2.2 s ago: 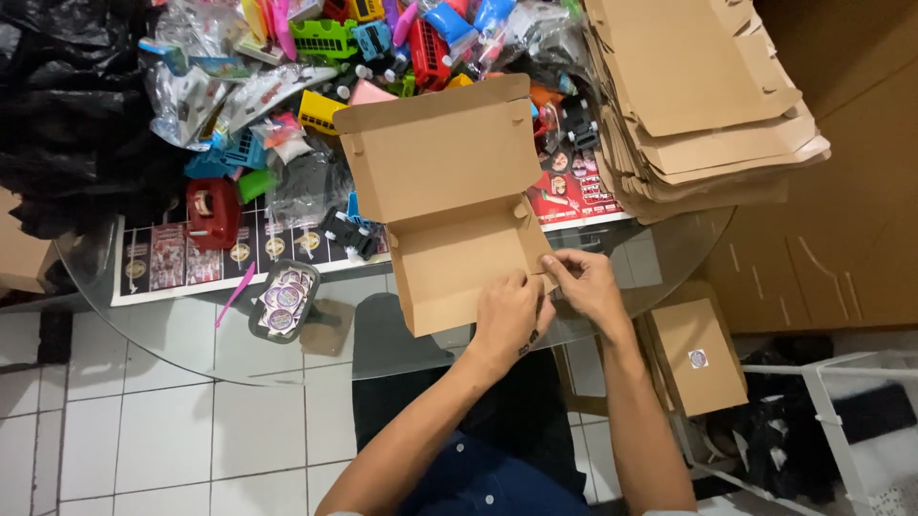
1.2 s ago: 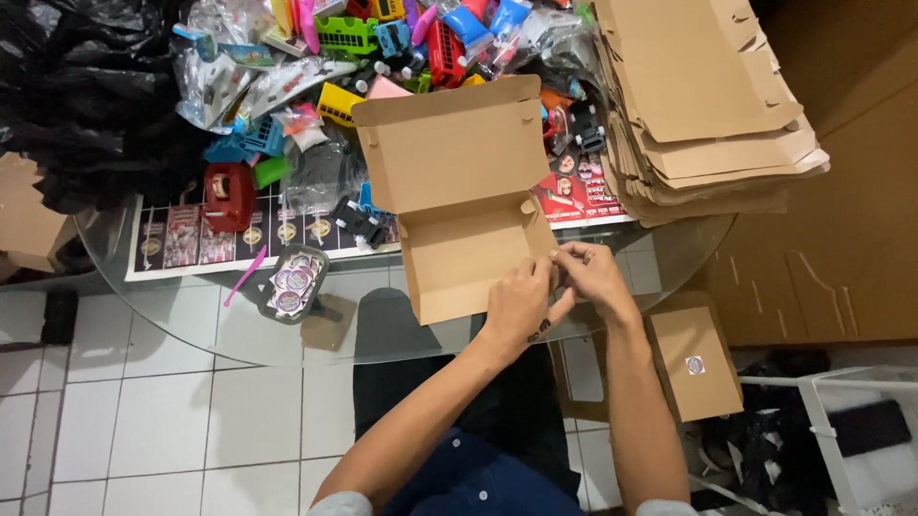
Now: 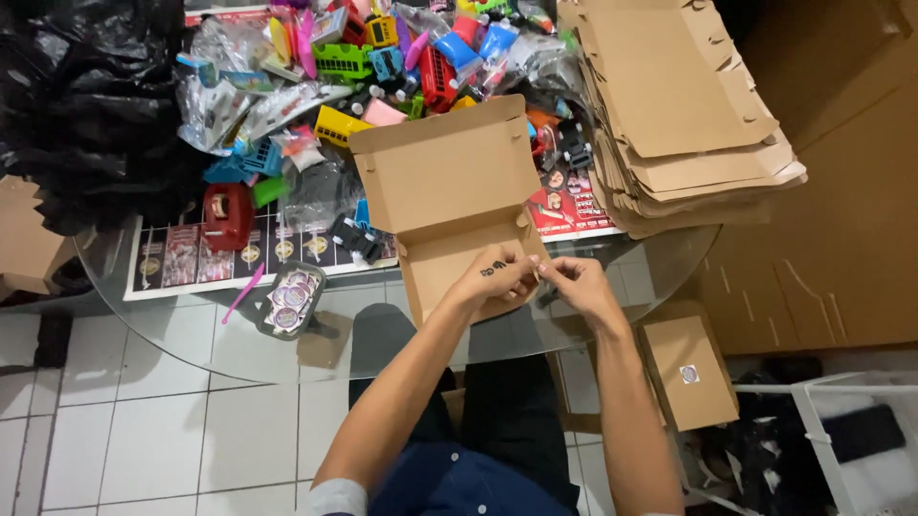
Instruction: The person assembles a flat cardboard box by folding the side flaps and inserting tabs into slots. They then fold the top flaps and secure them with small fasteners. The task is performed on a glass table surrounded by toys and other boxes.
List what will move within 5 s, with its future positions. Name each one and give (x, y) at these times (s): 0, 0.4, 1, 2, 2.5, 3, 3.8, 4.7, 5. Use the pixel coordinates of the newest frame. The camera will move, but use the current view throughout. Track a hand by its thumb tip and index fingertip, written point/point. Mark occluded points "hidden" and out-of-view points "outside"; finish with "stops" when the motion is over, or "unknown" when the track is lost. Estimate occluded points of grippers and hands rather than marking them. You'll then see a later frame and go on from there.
left hand: (537, 262)/(528, 277) (536, 257)/(530, 270) (535, 248)/(531, 264) (534, 266)/(537, 264) (534, 270)/(539, 267) (534, 266)/(534, 267) (530, 268)/(533, 270) (534, 269)/(538, 273) (527, 264)/(525, 258)
right hand: (535, 266)/(539, 276) (535, 261)/(538, 272) (528, 260)/(535, 268) (531, 258)/(535, 261) (528, 259)/(532, 262) (534, 255)/(535, 256) (531, 260)/(532, 264) stops

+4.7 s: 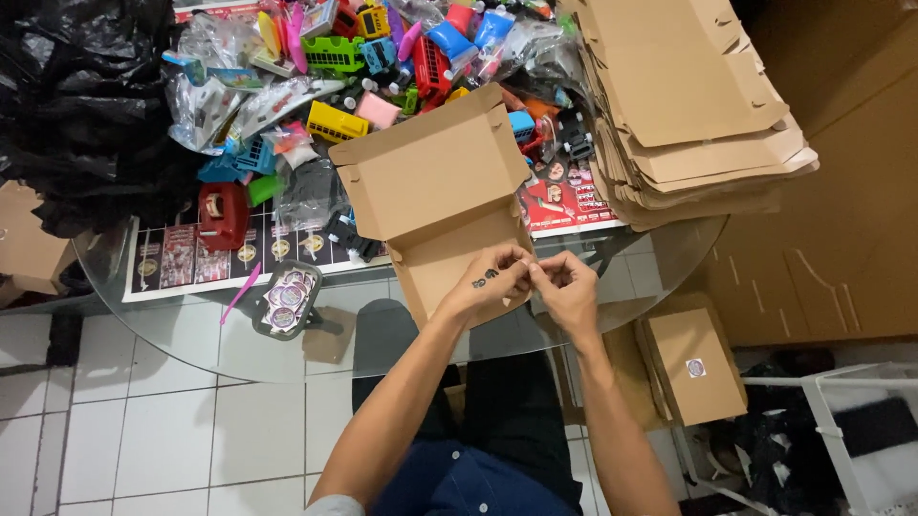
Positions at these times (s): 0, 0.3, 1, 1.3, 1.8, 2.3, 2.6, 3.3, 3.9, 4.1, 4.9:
brown cardboard box with hinged lid: (446, 216) (447, 216) (452, 221) (470, 214) (477, 210) stops
left hand: (532, 267)/(537, 271) (525, 262)/(524, 255) (430, 272)/(429, 251) (434, 291)/(405, 268) (425, 280)/(422, 264) (420, 287)/(424, 291) (427, 286)/(430, 296) (428, 293)/(429, 303) (431, 288)/(431, 299) stops
right hand: (530, 264)/(534, 264) (528, 263)/(535, 263) (544, 254)/(540, 260) (556, 249)/(557, 261) (419, 308)/(421, 279) (443, 305)/(452, 312) (441, 288)/(445, 297) (443, 297)/(440, 301) (434, 298)/(434, 300) (435, 297)/(432, 300) (437, 296)/(431, 289)

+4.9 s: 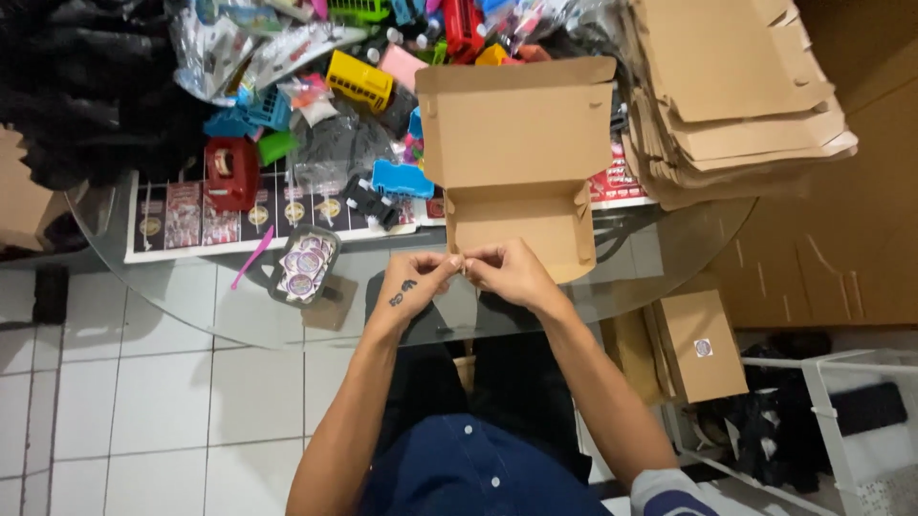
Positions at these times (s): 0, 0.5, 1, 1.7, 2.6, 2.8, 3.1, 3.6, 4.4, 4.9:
brown cardboard box with hinged lid: (516, 181) (515, 180) (514, 179) (516, 181) (521, 179) (525, 186) (526, 192) (520, 211) (547, 215) (563, 235)
left hand: (463, 258)/(458, 265) (458, 257)/(457, 260) (464, 265)/(459, 260) (468, 268)/(464, 262) (457, 270)/(459, 255) (456, 271)/(459, 257) (453, 271)/(456, 257) (445, 181)/(407, 158) (461, 197)/(465, 191) (475, 231)/(483, 225)
right hand: (464, 268)/(456, 261) (464, 264)/(455, 262) (462, 265)/(459, 272) (467, 259)/(467, 277) (471, 260)/(485, 276) (473, 264)/(489, 280) (469, 267)/(486, 284) (467, 296)/(485, 311) (484, 238)/(495, 247) (485, 230)/(503, 244)

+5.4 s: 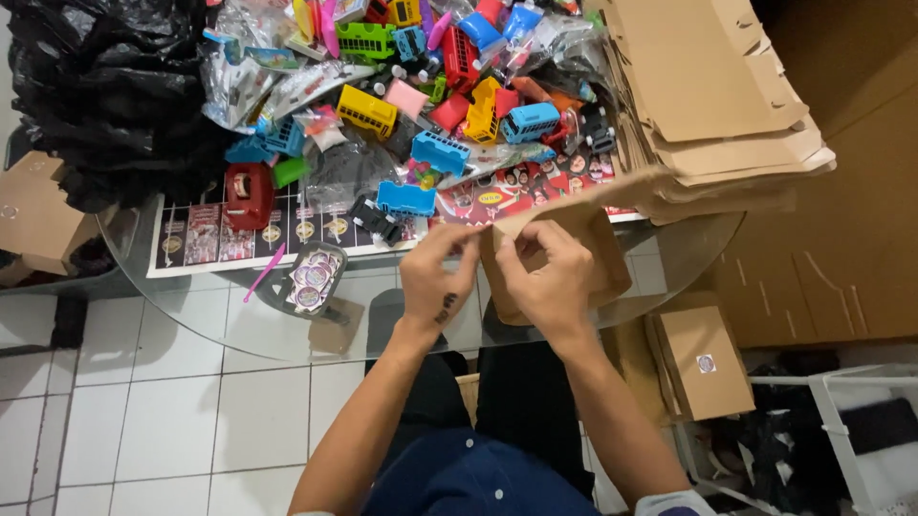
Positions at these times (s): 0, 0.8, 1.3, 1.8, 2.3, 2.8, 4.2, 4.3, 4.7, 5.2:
brown cardboard box with hinged lid: (565, 236) (572, 238) (574, 243) (568, 243) (575, 251) (568, 264) (560, 249) (560, 250) (557, 239) (554, 248)
left hand: (478, 234)/(486, 230) (487, 238)/(490, 235) (488, 243)/(489, 241) (490, 246)/(491, 246) (488, 254)/(494, 243) (493, 258)/(490, 252) (503, 259)/(499, 247) (500, 257)/(497, 246) (501, 253)/(497, 253) (491, 258)/(468, 281)
right hand: (504, 236)/(511, 252) (496, 240)/(499, 253) (491, 249)/(501, 253) (498, 250)/(496, 260) (504, 253)/(499, 257) (497, 253)/(499, 265) (503, 235)/(501, 229) (509, 229)/(510, 219) (501, 231)/(502, 253) (477, 236)/(486, 258)

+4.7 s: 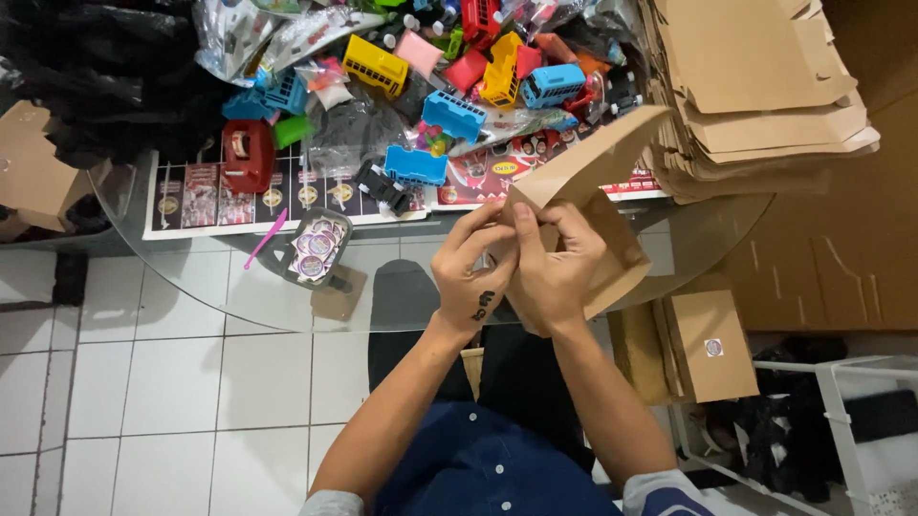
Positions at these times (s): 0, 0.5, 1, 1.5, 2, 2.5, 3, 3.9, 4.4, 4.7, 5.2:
brown cardboard box with hinged lid: (581, 215) (577, 225) (527, 241) (513, 229) (489, 242) (478, 239) (476, 245) (462, 247) (461, 246) (465, 241) (487, 241)
left hand: (518, 228)/(514, 228) (506, 233)/(482, 257) (451, 209)/(426, 219) (441, 223)/(412, 235) (603, 234)/(578, 244) (572, 238)/(564, 242) (575, 235)/(563, 244) (564, 227)/(556, 238) (561, 226)/(556, 236) (565, 229)/(558, 223) (484, 174)/(497, 168)
right hand: (520, 205)/(520, 228) (494, 209)/(502, 234) (632, 213)/(680, 224) (615, 198)/(626, 180) (585, 218)/(589, 210) (589, 220)/(586, 217) (590, 215)/(576, 223) (578, 210)/(569, 213) (575, 214)/(563, 222) (585, 206)/(569, 209) (609, 197)/(593, 195)

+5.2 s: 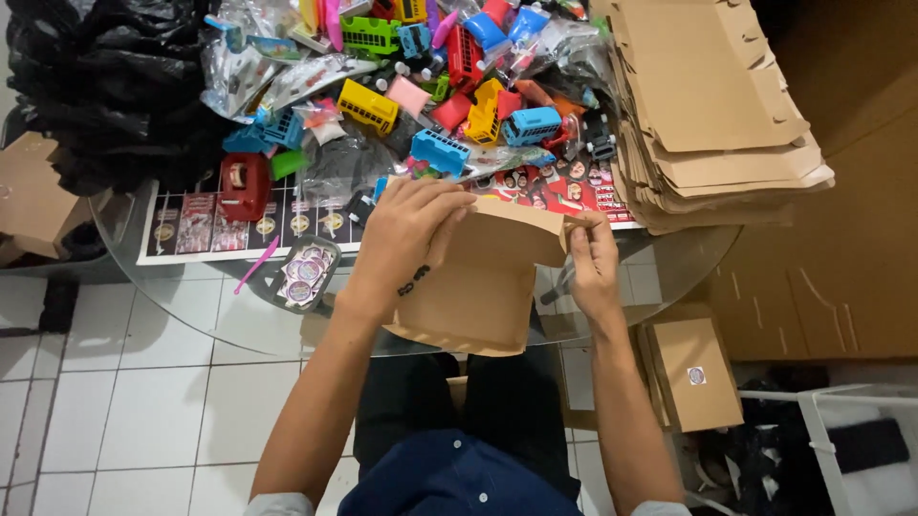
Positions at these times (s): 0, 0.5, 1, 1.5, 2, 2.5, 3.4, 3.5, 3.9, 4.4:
brown cardboard box with hinged lid: (466, 268) (471, 267) (469, 271) (466, 269) (453, 262) (449, 273) (434, 291) (437, 291) (456, 288) (464, 284)
left hand: (462, 205)/(473, 200) (471, 201)/(469, 196) (465, 184)/(459, 183) (452, 172)/(448, 168) (535, 271)/(512, 266) (507, 256)/(498, 263) (534, 267)/(523, 273) (539, 268)/(528, 273) (535, 269)/(537, 274) (544, 257)/(545, 259)
right hand: (581, 227)/(567, 225) (578, 224)/(564, 223) (568, 227)/(557, 227) (554, 227)/(546, 224) (543, 237)/(538, 232) (535, 249)/(524, 246) (545, 251)/(532, 258) (549, 251)/(535, 259) (553, 249)/(545, 256) (557, 247)/(552, 248)

